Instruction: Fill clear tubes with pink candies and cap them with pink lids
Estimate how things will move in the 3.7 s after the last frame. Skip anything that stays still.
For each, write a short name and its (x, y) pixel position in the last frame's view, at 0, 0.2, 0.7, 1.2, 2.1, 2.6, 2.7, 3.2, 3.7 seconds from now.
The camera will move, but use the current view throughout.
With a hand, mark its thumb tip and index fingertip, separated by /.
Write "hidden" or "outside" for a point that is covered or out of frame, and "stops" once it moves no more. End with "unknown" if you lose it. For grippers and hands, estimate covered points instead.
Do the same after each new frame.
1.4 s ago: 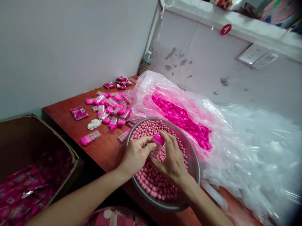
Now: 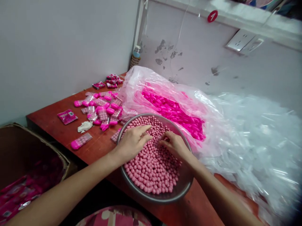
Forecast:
clear tube of pink candies: (160, 142) (158, 141) (161, 146) (150, 140) (152, 135) (153, 140) (152, 141) (148, 149) (152, 147)
pink flip lid: hidden hidden hidden hidden (166, 123) (163, 138) (157, 140) (152, 147) (161, 143)
left hand: (151, 135)/(154, 126) (157, 143)/(162, 134) (158, 147)/(164, 142) (151, 139)/(153, 136) (150, 137)/(155, 132) (151, 142)/(156, 138) (152, 144)/(157, 140) (148, 147)/(155, 147) (152, 144)/(157, 138)
right hand: (161, 140)/(162, 141) (162, 141)/(163, 142) (167, 151)/(167, 149) (176, 106)/(175, 108) (168, 125)/(168, 120) (162, 143)/(157, 134) (159, 147)/(153, 137) (152, 152)/(147, 147) (168, 145)/(160, 138)

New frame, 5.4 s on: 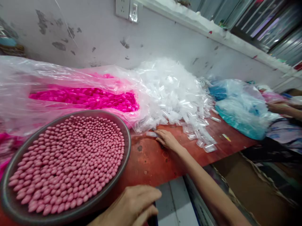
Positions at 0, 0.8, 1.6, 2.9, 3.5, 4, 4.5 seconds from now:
bunch of empty clear tubes: hidden (147, 165) (154, 174) (148, 164) (157, 178) (98, 141) hidden
left hand: (152, 211)/(166, 197) (153, 167)/(148, 169) (169, 189)/(159, 175) (158, 172)/(145, 149) (134, 164)/(144, 152) outside/(12, 198) (22, 202)/(21, 167)
right hand: (157, 138)/(154, 133) (173, 163)/(167, 160) (161, 185)/(158, 180) (156, 174)/(152, 161) (149, 193)/(148, 160) (95, 141)/(97, 141) unknown

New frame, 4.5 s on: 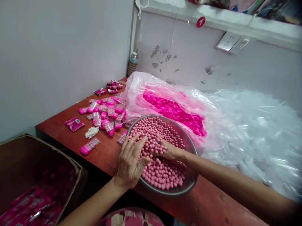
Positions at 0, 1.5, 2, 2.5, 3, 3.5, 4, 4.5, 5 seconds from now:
clear tube of pink candies: hidden (165, 143) (162, 139) (160, 138) (155, 133) (158, 138) (158, 140) (160, 141) (153, 134)
pink flip lid: hidden hidden hidden (183, 105) (159, 122) (160, 129) (161, 136) (163, 138) (154, 128)
left hand: (149, 159)/(147, 138) (162, 141)/(165, 139) (159, 138)/(160, 134) (158, 136)/(160, 133) (157, 130)/(157, 126) (159, 137)/(163, 133) (157, 141)/(164, 140) (158, 138)/(163, 136) (153, 134)/(155, 130)

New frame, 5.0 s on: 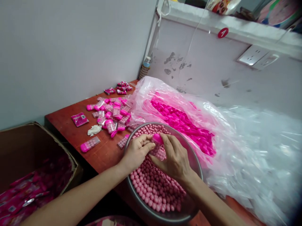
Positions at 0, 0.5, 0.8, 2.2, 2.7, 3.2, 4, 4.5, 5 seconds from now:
clear tube of pink candies: hidden hidden (160, 149) (168, 153) (167, 152) (165, 151) stops
plastic bag of pink lids: (177, 119) (177, 119) (177, 119) (175, 119) (177, 117) (178, 115) (179, 114) (181, 113) (177, 116)
right hand: (154, 152)/(159, 134) (168, 150)/(166, 143) (163, 157)/(164, 152) (205, 134)/(201, 135) unknown

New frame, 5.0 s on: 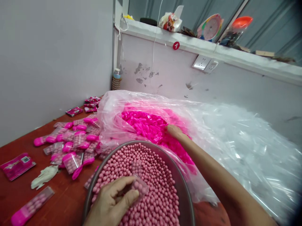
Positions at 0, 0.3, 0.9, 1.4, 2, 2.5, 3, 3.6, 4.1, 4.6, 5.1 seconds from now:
clear tube of pink candies: (140, 187) (140, 187) (133, 178) (133, 191) (143, 195) (130, 180) (120, 167) (122, 169) hidden hidden hidden
pink flip lid: hidden hidden (151, 123) (135, 182) (146, 194) (131, 168) (121, 155) (122, 158) hidden hidden hidden
clear tube of pink candies: hidden hidden hidden hidden hidden hidden hidden hidden (138, 182) (122, 187) (137, 183)
left hand: (138, 188)/(140, 181) (138, 188)/(141, 181) (130, 179)/(135, 172) (135, 193)/(142, 186) (143, 199)/(151, 202) (130, 180)/(135, 174) (122, 167)/(126, 163) (124, 169)/(128, 167) (100, 136)/(98, 123) (111, 172)/(114, 156) (138, 192)/(143, 177)
right hand: (164, 131)/(164, 129) (163, 129)/(165, 127) (151, 125)/(150, 124) (144, 195)/(136, 190) (147, 202)/(132, 179) (132, 192)/(136, 164) (128, 187)/(134, 149) (122, 177)/(124, 150) (139, 190)/(141, 182) (125, 191)/(122, 194) (140, 196)/(138, 185)

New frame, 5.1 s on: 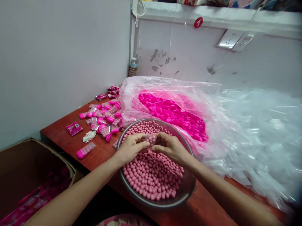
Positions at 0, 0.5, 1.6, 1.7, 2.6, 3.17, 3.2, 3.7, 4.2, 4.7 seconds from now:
clear tube of pink candies: (151, 140) (155, 141) (152, 143) (152, 144) (147, 142) (147, 147) (146, 147) (144, 152) (145, 145) (144, 149)
pink flip lid: hidden hidden hidden hidden (154, 139) (151, 144) (150, 144) (149, 150) (153, 141) (147, 145)
left hand: (151, 144)/(155, 137) (156, 144)/(159, 138) (153, 143)/(153, 139) (153, 144)/(153, 140) (150, 141)/(152, 138) (148, 148)/(153, 146) (148, 148)/(154, 147) (145, 151)/(150, 153) (144, 143)/(150, 137) (145, 145)/(152, 143)
right hand: (152, 147)/(151, 142) (163, 145)/(158, 138) (188, 125)/(181, 126) (186, 126)/(181, 127) (155, 138)/(153, 134) (151, 151)/(153, 141) (150, 152)/(152, 143) (149, 154)/(150, 156) (158, 144)/(155, 138) (147, 142)/(141, 144)

